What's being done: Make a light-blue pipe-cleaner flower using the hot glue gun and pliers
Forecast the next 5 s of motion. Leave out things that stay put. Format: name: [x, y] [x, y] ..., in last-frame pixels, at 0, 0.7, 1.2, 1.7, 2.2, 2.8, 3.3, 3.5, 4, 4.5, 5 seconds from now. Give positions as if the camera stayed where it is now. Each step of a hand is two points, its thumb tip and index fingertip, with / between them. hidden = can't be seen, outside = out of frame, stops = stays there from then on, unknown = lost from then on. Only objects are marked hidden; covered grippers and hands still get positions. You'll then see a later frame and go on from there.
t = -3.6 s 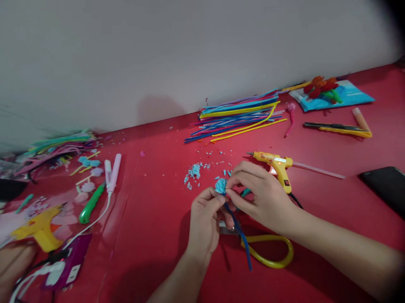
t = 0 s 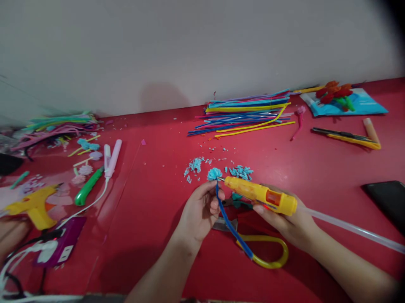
yellow hot glue gun: [268, 196] [266, 198] [263, 198] [262, 198] [262, 202] [285, 160] [283, 168] stops
right hand: [252, 205]/[254, 206] [251, 204]/[255, 209] [250, 204]/[254, 208] [249, 205]/[251, 204] [249, 207]/[255, 211] [277, 167]/[289, 180] [244, 181]/[245, 184] [235, 179]/[236, 182] [246, 171]/[242, 174] [238, 176]/[237, 178] [239, 173]/[237, 173]

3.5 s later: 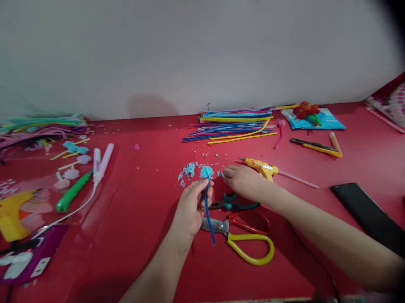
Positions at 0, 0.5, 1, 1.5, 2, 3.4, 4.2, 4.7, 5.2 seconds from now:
light-blue pipe-cleaner flower with dark-blue stem: [207, 173] [209, 175] [207, 174] [211, 175] [215, 178] [216, 181] [217, 183] [211, 180] [221, 191]
left hand: [210, 181]/[212, 186] [210, 183]/[214, 187] [208, 181]/[213, 187] [211, 183]/[216, 189] [215, 186]/[217, 195] [218, 190]/[217, 201] [219, 193]/[218, 201] [213, 189]/[216, 192] [213, 195]/[218, 191]
right hand: [227, 183]/[227, 186] [237, 175]/[233, 178] [230, 180]/[228, 182] [230, 175]/[229, 176] [225, 185]/[228, 187] [224, 194]/[224, 194] [228, 193]/[228, 197] [233, 178]/[233, 180] [227, 199]/[222, 173]

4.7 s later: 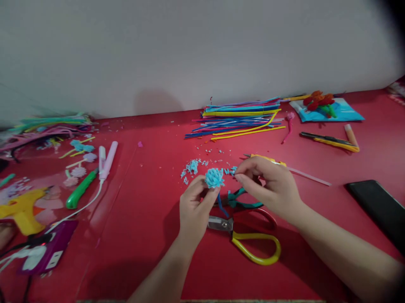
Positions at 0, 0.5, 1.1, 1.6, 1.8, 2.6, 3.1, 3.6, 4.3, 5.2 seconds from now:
light-blue pipe-cleaner flower with dark-blue stem: [215, 178] [225, 191] [224, 187] [231, 190] [232, 193] [231, 194] [231, 193] [231, 194] [248, 218] [251, 221]
left hand: [216, 187]/[219, 191] [217, 194]/[222, 189] [222, 194]/[221, 182] [234, 199]/[227, 179] [234, 200]/[224, 177] [228, 194]/[219, 174] [228, 194]/[218, 174] [228, 195]/[218, 175] [248, 223]/[241, 183] [245, 224]/[252, 209]
right hand: [238, 177]/[238, 178] [231, 199]/[226, 172] [245, 183]/[242, 180] [244, 188]/[243, 194] [243, 188]/[243, 194] [242, 190]/[242, 196] [242, 189]/[241, 194] [241, 190]/[241, 196] [240, 184]/[238, 187] [248, 192]/[247, 197]

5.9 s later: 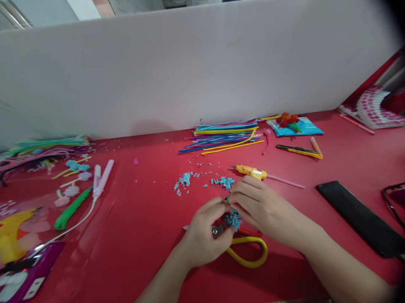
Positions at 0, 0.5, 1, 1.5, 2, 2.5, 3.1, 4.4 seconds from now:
light-blue pipe-cleaner flower with dark-blue stem: [233, 220] [229, 218] [222, 212] [210, 196] [219, 202] [220, 202] [221, 202] [218, 200]
left hand: [229, 227]/[236, 218] [227, 224]/[231, 204] [220, 214]/[223, 191] [208, 196]/[205, 179] [218, 206]/[214, 183] [219, 206]/[215, 183] [220, 205]/[215, 183] [219, 203]/[207, 178]
right hand: [233, 209]/[234, 216] [232, 199]/[228, 201] [250, 180]/[249, 187] [229, 203]/[225, 202] [227, 199]/[227, 204] [228, 198]/[229, 203] [229, 197]/[230, 204] [232, 198]/[229, 196]

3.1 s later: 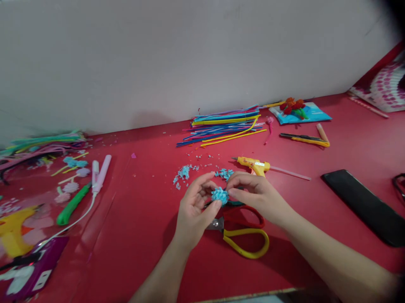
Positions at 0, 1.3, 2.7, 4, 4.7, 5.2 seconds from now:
light-blue pipe-cleaner flower with dark-blue stem: [220, 196] [217, 194] [208, 191] [212, 196] [229, 212] [185, 185]
left hand: [219, 199]/[213, 176] [218, 197]/[205, 171] [211, 196]/[195, 171] [211, 200]/[191, 167] [229, 216]/[211, 174] [180, 186]/[169, 167]
right hand: [228, 191]/[230, 197] [231, 192]/[228, 190] [242, 182]/[236, 182] [224, 194]/[222, 193] [225, 185]/[226, 189] [232, 185]/[245, 200]

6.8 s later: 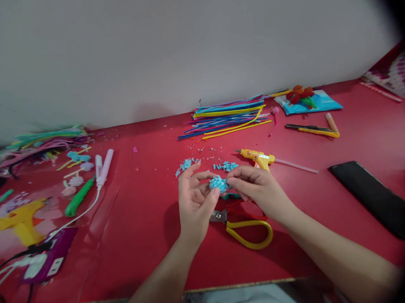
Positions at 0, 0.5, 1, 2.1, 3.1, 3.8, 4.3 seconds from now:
light-blue pipe-cleaner flower with dark-blue stem: [218, 184] [218, 184] [194, 170] [194, 164] [198, 175] [197, 174] [223, 186]
teal-handled pliers: [228, 195] [228, 195] [228, 195] [244, 176] [234, 178] [237, 178] [255, 164]
left hand: [218, 188]/[200, 168] [218, 189]/[200, 167] [193, 173]/[191, 167] [189, 166]/[185, 156] [197, 180]/[192, 168] [197, 179]/[191, 166] [218, 196]/[223, 184]
right hand: [228, 180]/[229, 187] [227, 181]/[228, 188] [234, 179]/[234, 180] [265, 181]/[244, 180] [241, 193]/[248, 199] [243, 194]/[245, 197] [240, 181]/[236, 178]

